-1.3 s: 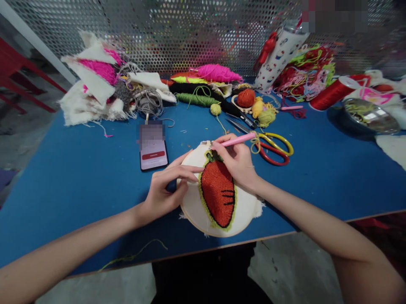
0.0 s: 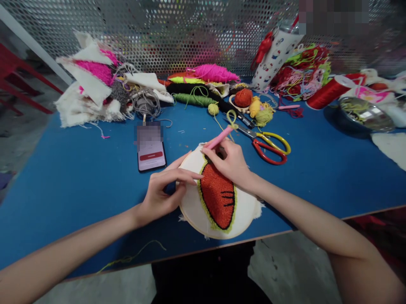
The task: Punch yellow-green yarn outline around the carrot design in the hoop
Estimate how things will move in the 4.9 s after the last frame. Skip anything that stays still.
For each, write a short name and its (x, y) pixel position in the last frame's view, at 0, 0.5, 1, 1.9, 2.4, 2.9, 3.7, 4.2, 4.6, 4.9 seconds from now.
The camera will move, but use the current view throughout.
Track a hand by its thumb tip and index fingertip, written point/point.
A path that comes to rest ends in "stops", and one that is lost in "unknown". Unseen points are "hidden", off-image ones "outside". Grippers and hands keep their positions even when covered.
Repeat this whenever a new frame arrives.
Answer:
pink punch needle: (219, 139) (238, 130) (230, 137) (227, 140) (238, 134) (217, 148) (228, 142) (235, 138) (234, 140) (222, 166)
right hand: (203, 148)/(206, 149) (221, 136)/(220, 138) (208, 147)/(210, 150) (206, 150)/(207, 153) (219, 139)/(218, 145) (202, 154)/(204, 158) (208, 151)/(210, 157) (216, 147)/(215, 151) (214, 149)/(214, 155) (205, 165)/(205, 170)

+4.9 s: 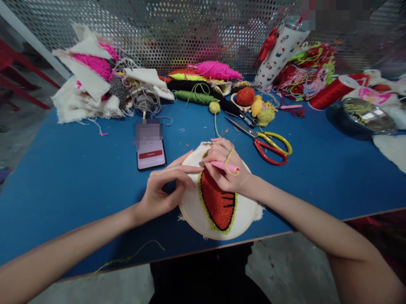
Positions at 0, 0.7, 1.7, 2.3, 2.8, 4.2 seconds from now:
embroidery hoop with carrot design: (217, 193) (217, 191) (214, 193) (215, 192) (215, 192) (212, 177)
pink punch needle: (223, 166) (225, 150) (221, 153) (221, 153) (221, 155) (230, 139)
left hand: (186, 181)/(194, 192) (185, 179)/(194, 188) (184, 177)/(194, 182) (188, 176)/(192, 167) (190, 176)/(183, 161) (186, 162)/(190, 155)
right hand: (206, 165)/(206, 170) (208, 154)/(208, 149) (262, 108)/(258, 103) (242, 121)/(250, 120) (229, 154)/(238, 163) (219, 144)/(220, 125)

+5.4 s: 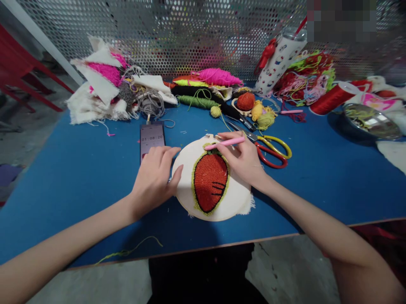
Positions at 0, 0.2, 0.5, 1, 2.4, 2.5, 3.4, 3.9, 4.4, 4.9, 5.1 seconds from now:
pink punch needle: (225, 144) (228, 143) (232, 145) (233, 142) (245, 139) (245, 139) (245, 138) (236, 146) (244, 139) (226, 148) (237, 141)
left hand: (180, 165)/(180, 153) (186, 171)/(187, 153) (191, 170)/(198, 154) (185, 169)/(198, 162) (186, 171)/(197, 163) stops
right hand: (217, 147)/(217, 140) (218, 147)/(217, 139) (214, 148)/(213, 149) (212, 147)/(210, 149) (226, 143)/(223, 148) (224, 144)/(221, 149) (225, 142)/(223, 149) (214, 149)/(212, 153) (225, 141)/(224, 150) (206, 154)/(205, 157) (218, 144)/(216, 152)

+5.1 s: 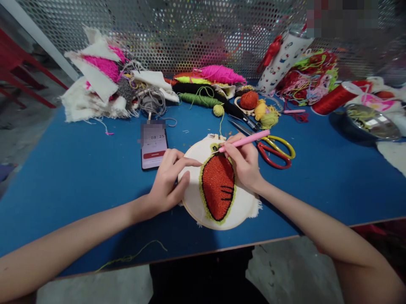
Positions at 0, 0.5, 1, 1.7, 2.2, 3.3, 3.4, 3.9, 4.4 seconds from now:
pink punch needle: (245, 141) (247, 139) (239, 145) (250, 143) (224, 160) (239, 149) (245, 145) (242, 148) (246, 146)
right hand: (225, 145)/(222, 152) (227, 144)/(226, 151) (215, 151)/(217, 155) (229, 147)/(227, 153) (208, 159)/(209, 162) (214, 155)/(212, 159) (222, 150)/(219, 157) (217, 153)/(217, 160) (225, 149)/(223, 157)

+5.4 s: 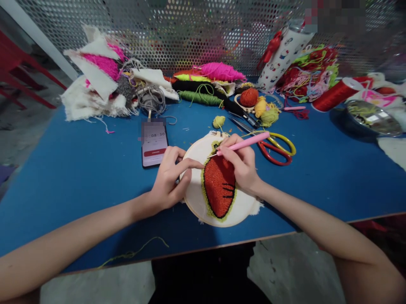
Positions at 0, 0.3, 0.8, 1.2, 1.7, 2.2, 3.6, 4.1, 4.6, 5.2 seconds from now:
pink punch needle: (244, 144) (248, 141) (236, 150) (221, 158) (245, 143) (220, 162) (244, 144) (239, 151) (230, 155) (242, 146)
right hand: (222, 148)/(221, 156) (226, 145)/(224, 154) (211, 156)/(214, 161) (204, 161)/(206, 165) (222, 148)/(222, 157) (203, 164)/(204, 168) (222, 149)/(221, 160) (213, 158)/(216, 164) (207, 162)/(209, 167) (220, 152)/(221, 161)

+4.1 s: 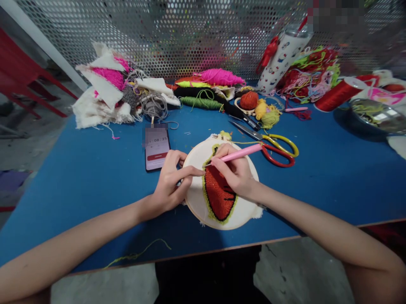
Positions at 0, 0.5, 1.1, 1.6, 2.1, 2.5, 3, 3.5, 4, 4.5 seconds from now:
embroidery hoop with carrot design: (221, 183) (221, 183) (220, 183) (221, 183) (222, 180) (222, 190) (222, 199) (213, 197) (232, 188) (236, 193)
pink punch needle: (239, 154) (230, 158) (242, 148) (222, 165) (228, 159) (230, 163) (222, 167) (213, 165) (226, 168) (232, 178)
left hand: (192, 173)/(203, 178) (192, 173)/(204, 178) (192, 173)/(205, 176) (192, 173)/(204, 179) (199, 173)/(203, 162) (193, 162)/(192, 157) (192, 172)/(199, 161) (187, 160)/(188, 160) (199, 177)/(195, 175) (215, 152)/(224, 129)
right hand: (213, 161)/(216, 167) (207, 164)/(209, 170) (219, 155)/(221, 164) (203, 168)/(205, 174) (206, 163)/(208, 168) (210, 175)/(206, 174) (249, 125)/(232, 120) (239, 127)/(234, 136) (237, 134)/(241, 139) (232, 141)/(232, 144)

